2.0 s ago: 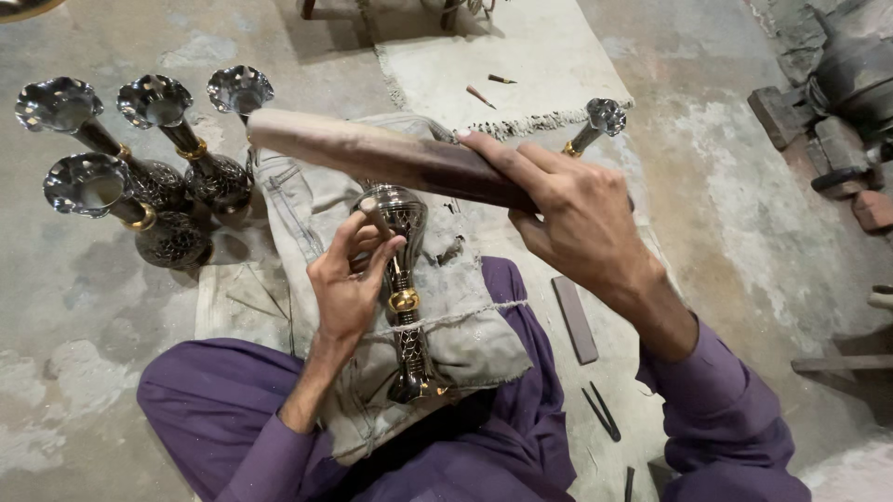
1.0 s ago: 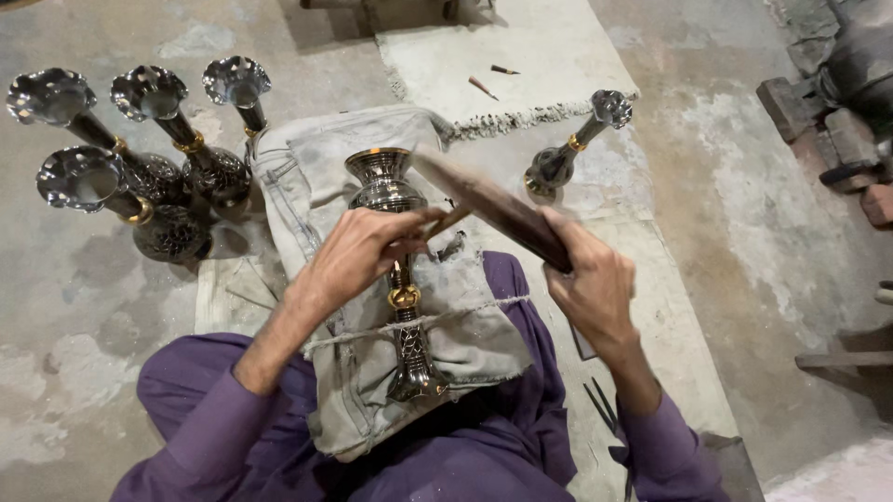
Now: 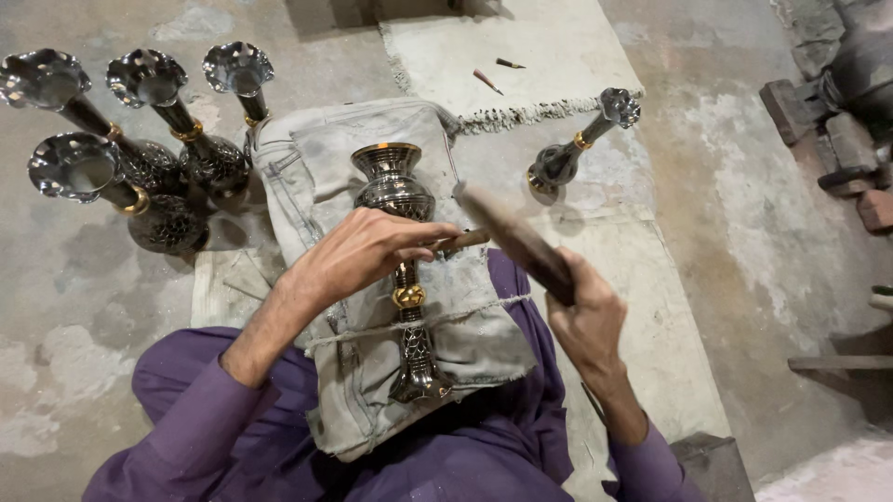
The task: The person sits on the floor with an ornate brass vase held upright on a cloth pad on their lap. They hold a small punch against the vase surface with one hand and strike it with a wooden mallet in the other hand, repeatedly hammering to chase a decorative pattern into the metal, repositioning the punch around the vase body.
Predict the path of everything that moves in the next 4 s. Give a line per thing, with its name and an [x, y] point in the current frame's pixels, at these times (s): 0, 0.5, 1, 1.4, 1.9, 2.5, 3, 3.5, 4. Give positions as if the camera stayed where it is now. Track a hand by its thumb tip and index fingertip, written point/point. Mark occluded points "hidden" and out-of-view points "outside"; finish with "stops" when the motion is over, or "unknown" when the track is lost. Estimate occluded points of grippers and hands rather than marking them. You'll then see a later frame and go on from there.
long wooden mallet stick: [519, 244] [513, 256] [552, 212] [531, 205] [504, 163] [480, 172] [420, 147] [439, 158] [492, 185]
small chasing punch: [456, 243] [445, 247] [375, 211] [376, 224] [379, 230] [369, 235] [370, 239] [378, 236] [389, 229]
left hand: [425, 261]/[455, 231] [424, 264]/[450, 231] [394, 241]/[375, 200] [399, 250]/[368, 215] [399, 252]/[370, 219] [397, 253]/[361, 223] [397, 253]/[356, 223] [399, 254]/[368, 219] [399, 252]/[380, 213]
right hand: [551, 281]/[562, 253] [554, 283]/[563, 261] [569, 266]/[577, 226] [560, 234]/[531, 176] [532, 172]/[484, 122] [514, 166]/[449, 135] [504, 160]/[455, 120] [511, 160]/[463, 115] [526, 188]/[494, 150]

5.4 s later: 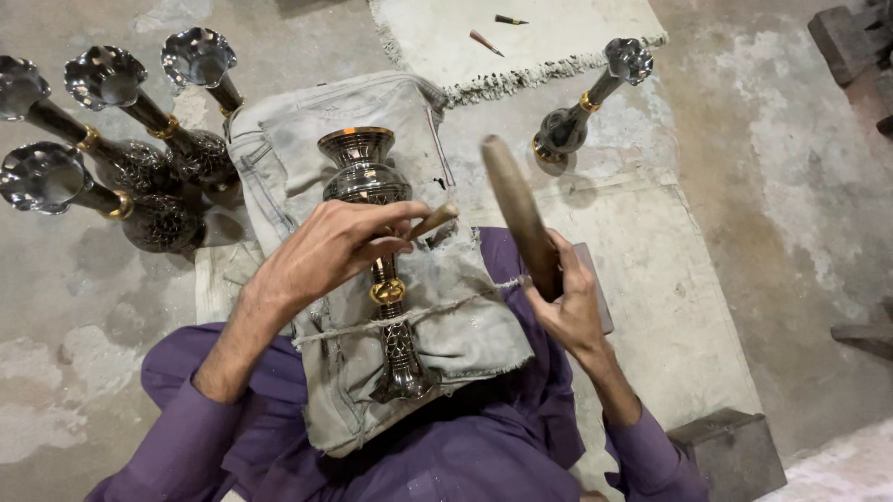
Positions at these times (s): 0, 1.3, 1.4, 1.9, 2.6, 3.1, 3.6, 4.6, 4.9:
long wooden mallet stick: [525, 220] [556, 267] [559, 280] [594, 286] [526, 225] [491, 226] [481, 204] [501, 183] [497, 188]
small chasing punch: [430, 223] [428, 242] [424, 240] [395, 190] [440, 225] [435, 223] [424, 210] [360, 211] [344, 223]
left hand: [405, 250]/[427, 205] [399, 262]/[428, 230] [396, 259]/[422, 225] [395, 225]/[397, 173] [407, 247]/[434, 217] [400, 240]/[430, 208] [400, 237]/[417, 197] [373, 226]/[355, 190] [371, 234]/[329, 203]
right hand: [527, 278]/[543, 230] [543, 295]/[549, 267] [543, 296]/[548, 268] [495, 318]/[513, 301] [503, 282]/[520, 270] [507, 271]/[512, 263] [513, 255]/[525, 234] [551, 229]/[538, 178] [531, 193]/[498, 159]

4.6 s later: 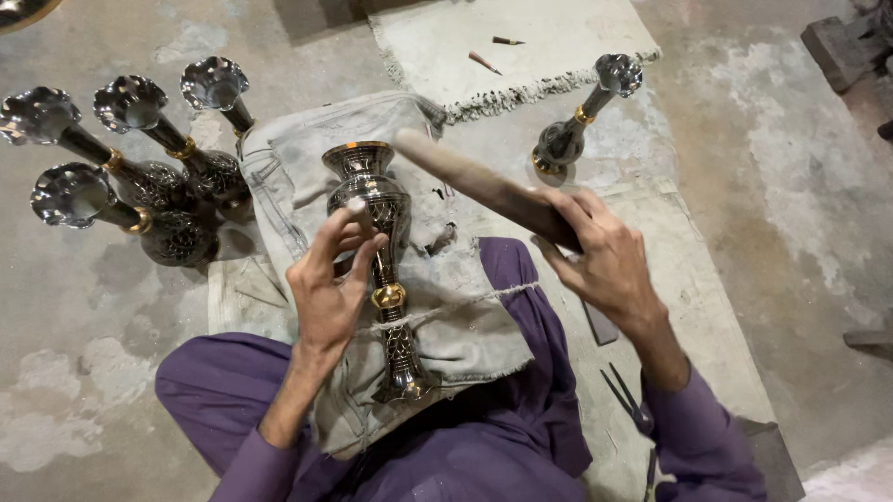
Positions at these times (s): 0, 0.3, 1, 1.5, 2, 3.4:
long wooden mallet stick: [500, 194] [496, 199] [466, 173] [481, 176] [510, 204] [538, 238]
small chasing punch: [364, 223] [349, 235] [354, 224] [395, 207] [427, 219] [441, 245]
left hand: [377, 237]/[360, 203] [375, 245]/[334, 216] [373, 239]/[343, 210] [387, 235]/[383, 195] [405, 248]/[425, 204] [405, 264]/[437, 233]
right hand: [550, 237]/[535, 188] [529, 203]/[496, 171] [504, 167]/[478, 139] [526, 191]/[509, 162] [533, 253]/[528, 220] [536, 275]/[537, 245]

